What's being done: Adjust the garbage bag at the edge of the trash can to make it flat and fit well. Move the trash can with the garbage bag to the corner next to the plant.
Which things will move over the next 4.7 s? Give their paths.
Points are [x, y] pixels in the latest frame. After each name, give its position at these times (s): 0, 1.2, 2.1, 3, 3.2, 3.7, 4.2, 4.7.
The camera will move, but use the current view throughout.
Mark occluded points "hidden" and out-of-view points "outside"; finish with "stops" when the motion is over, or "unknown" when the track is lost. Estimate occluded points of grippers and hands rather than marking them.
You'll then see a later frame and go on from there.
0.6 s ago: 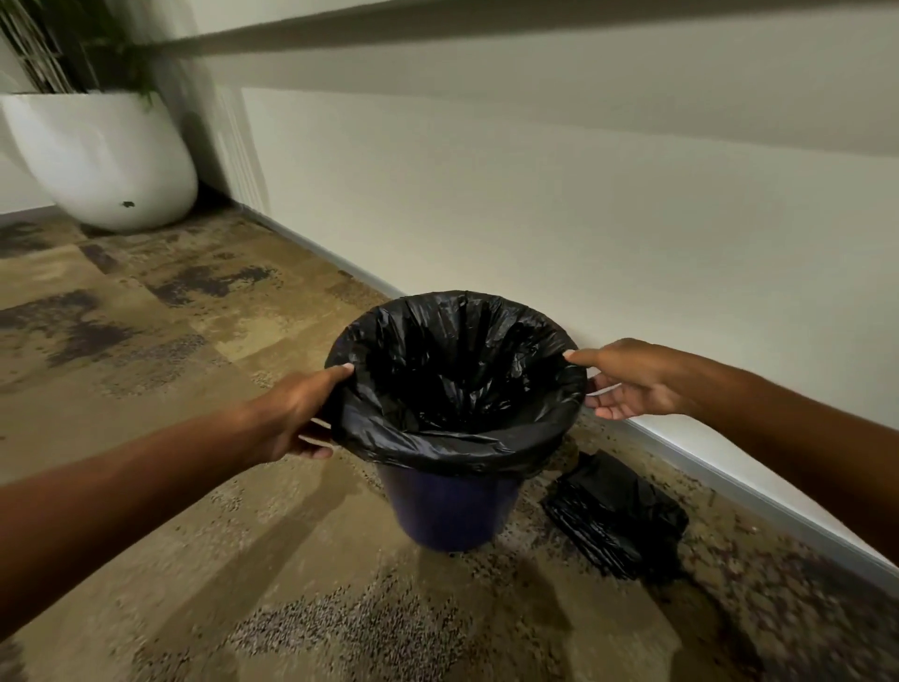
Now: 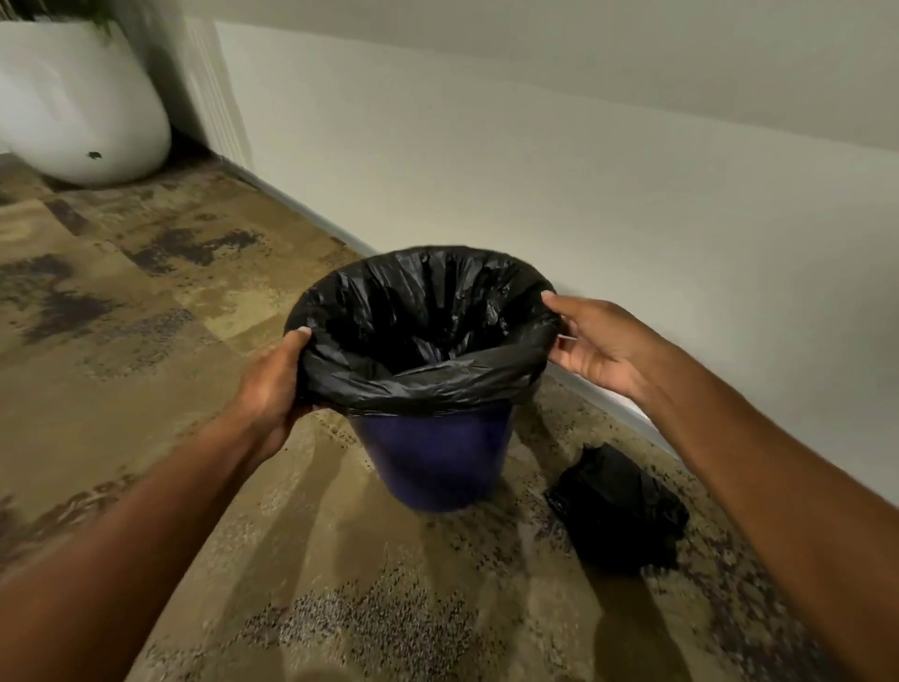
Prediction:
purple trash can with black liner: [426, 373] hidden outside outside outside outside [70, 6] [125, 84]

